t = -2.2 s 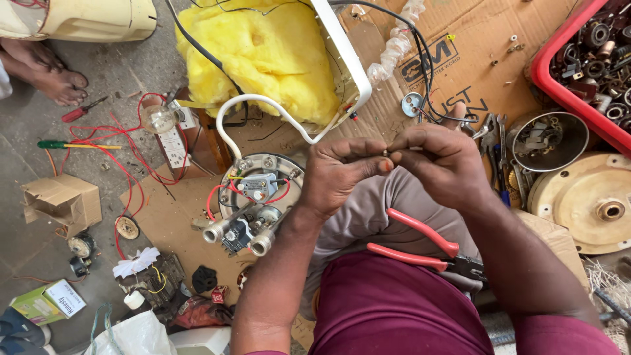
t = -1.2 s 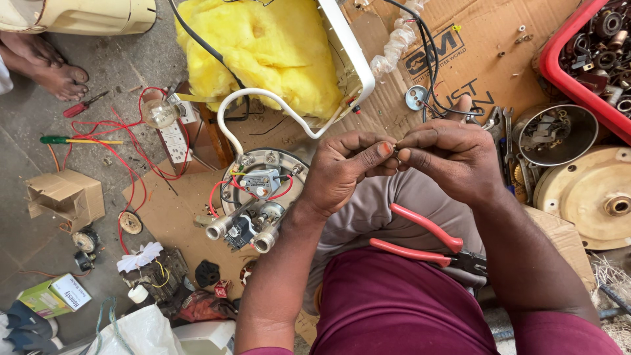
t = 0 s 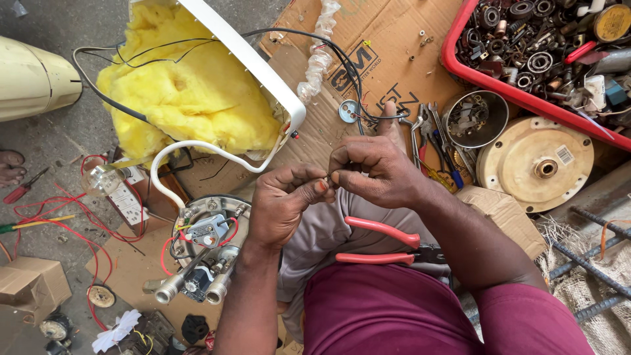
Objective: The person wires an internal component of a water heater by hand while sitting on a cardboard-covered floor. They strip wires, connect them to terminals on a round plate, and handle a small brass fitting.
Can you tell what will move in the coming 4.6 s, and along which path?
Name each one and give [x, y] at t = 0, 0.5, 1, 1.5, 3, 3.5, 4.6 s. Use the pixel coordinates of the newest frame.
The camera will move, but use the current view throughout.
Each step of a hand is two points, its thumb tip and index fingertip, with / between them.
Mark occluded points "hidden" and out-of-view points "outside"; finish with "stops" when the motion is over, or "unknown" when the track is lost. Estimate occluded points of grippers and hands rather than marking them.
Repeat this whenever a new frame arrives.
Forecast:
small brass fitting: [327, 178] hidden hidden hidden hidden hidden [324, 166]
short thin wire: [329, 176] [327, 176] [330, 174] [322, 167] [337, 166] [324, 157] [327, 165]
left hand: [320, 183]/[323, 174] [321, 181]/[322, 172] [314, 173]/[314, 163] [322, 175]/[329, 167] [320, 173]/[320, 164] [306, 168]/[308, 160] [316, 170]/[317, 159]
right hand: [338, 176]/[340, 178] [335, 175]/[339, 173] [341, 171]/[340, 169] [336, 175]/[329, 167] [361, 167]/[353, 170] [387, 148]/[385, 130] [339, 166]/[331, 158]

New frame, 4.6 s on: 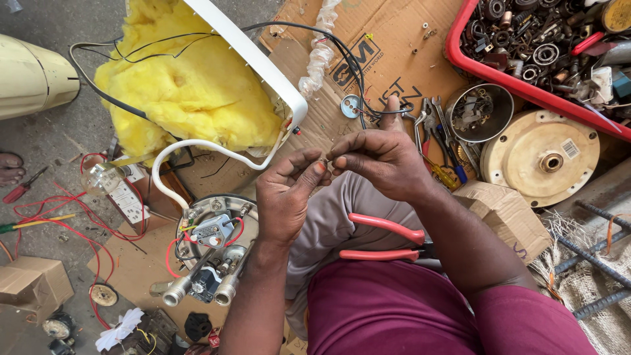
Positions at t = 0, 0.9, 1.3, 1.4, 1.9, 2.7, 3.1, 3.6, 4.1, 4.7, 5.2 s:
left hand: [319, 166]/[321, 154] [318, 164]/[318, 153] [318, 165]/[319, 152] [319, 165]/[320, 153] [325, 172]/[328, 158] [325, 172]/[326, 161] [326, 170]/[328, 159] [303, 158]/[301, 148] [286, 168]/[288, 158] [300, 164]/[301, 154] [324, 161]/[321, 150]
right hand: [343, 162]/[335, 154] [359, 156]/[352, 148] [360, 157]/[355, 141] [360, 159]/[355, 141] [350, 162]/[349, 146] [346, 162]/[349, 152] [341, 164]/[344, 154] [529, 78]/[530, 63] outside outside [439, 82]/[436, 72]

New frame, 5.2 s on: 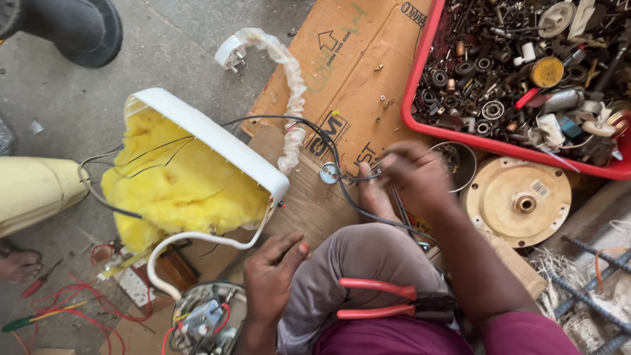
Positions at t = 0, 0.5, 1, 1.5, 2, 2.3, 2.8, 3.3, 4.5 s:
small brass fitting: hidden [316, 245] [305, 260] [308, 260] [311, 260] [304, 257] [302, 251] [304, 261] [312, 272]
short thin wire: hidden [322, 244] [313, 260] [315, 249] [317, 239] [309, 246] [319, 241] [326, 254] [312, 274]
left hand: [303, 248]/[301, 237] [304, 253]/[308, 245] [297, 263]/[303, 258] [305, 261]/[307, 256] [307, 264]/[308, 258] [299, 260]/[302, 253] [296, 257]/[296, 240] [301, 270]/[296, 257] [311, 280]/[307, 269]
right hand: [390, 164]/[387, 155] [331, 240]/[329, 233] [327, 261]/[319, 253] [310, 257]/[313, 253] [321, 228]/[318, 227] [321, 238]/[314, 233] [339, 237]/[331, 227] [341, 259]/[334, 247] [318, 278]/[316, 274]

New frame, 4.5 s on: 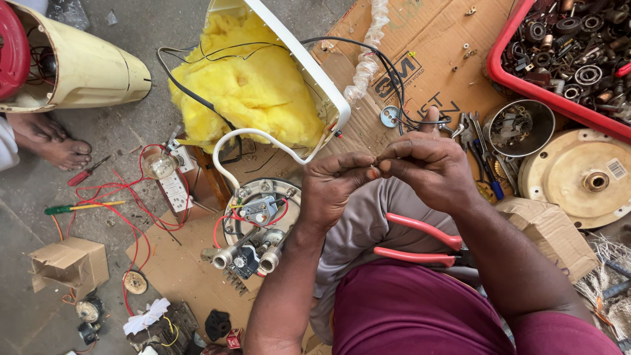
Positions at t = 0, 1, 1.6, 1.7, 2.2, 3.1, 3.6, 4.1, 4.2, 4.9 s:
left hand: [373, 171]/[372, 160] [370, 169]/[373, 157] [370, 166]/[378, 155] [371, 166]/[378, 155] [369, 166]/[375, 155] [371, 170]/[374, 156] [369, 167]/[377, 157] [363, 162]/[376, 157] [364, 163]/[374, 156] [363, 168]/[358, 152]
right hand: [385, 166]/[384, 162] [390, 162]/[392, 159] [395, 162]/[398, 155] [395, 162]/[399, 155] [393, 163]/[397, 156] [391, 162]/[395, 153] [391, 166]/[394, 157] [387, 165]/[391, 156] [387, 164]/[391, 156] [380, 163]/[381, 159]

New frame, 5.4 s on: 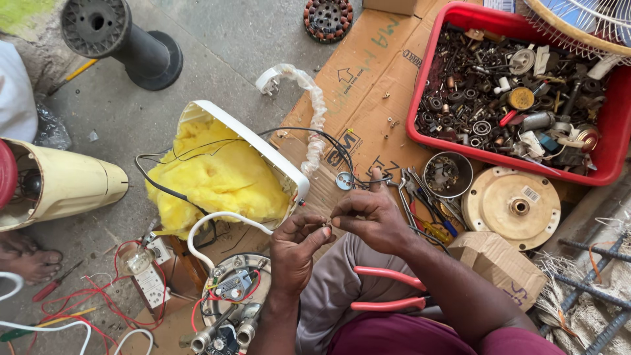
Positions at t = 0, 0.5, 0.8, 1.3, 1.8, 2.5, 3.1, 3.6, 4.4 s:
left hand: [324, 231]/[320, 220] [327, 233]/[322, 222] [327, 230]/[323, 220] [328, 230]/[322, 217] [326, 228]/[329, 217] [322, 226]/[327, 219] [318, 229]/[318, 217] [315, 225]/[323, 215] [310, 223]/[313, 214]

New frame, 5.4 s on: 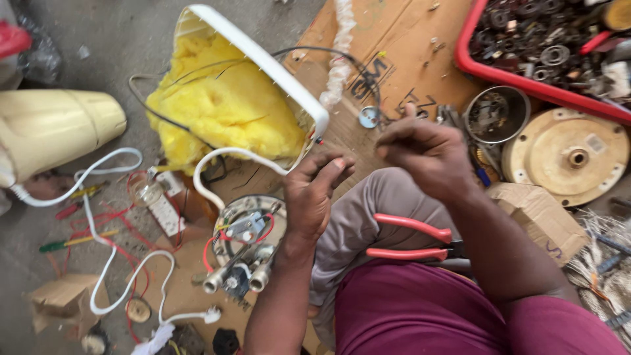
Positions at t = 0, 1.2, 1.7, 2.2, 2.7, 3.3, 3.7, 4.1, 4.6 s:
left hand: [336, 162]/[340, 154] [343, 166]/[345, 156] [344, 172]/[346, 162] [342, 170]/[342, 159] [341, 167]/[345, 157] [339, 160]/[353, 174] [350, 170]/[351, 161] [352, 174]/[351, 161] [347, 184]/[339, 169]
right hand: [385, 150]/[381, 141] [363, 160]/[363, 151] [357, 164]/[359, 162] [366, 156]/[364, 156] [365, 157]/[364, 157] [361, 162]/[359, 161] [364, 159]/[365, 158] [367, 159]/[365, 157] [442, 130]/[440, 126]

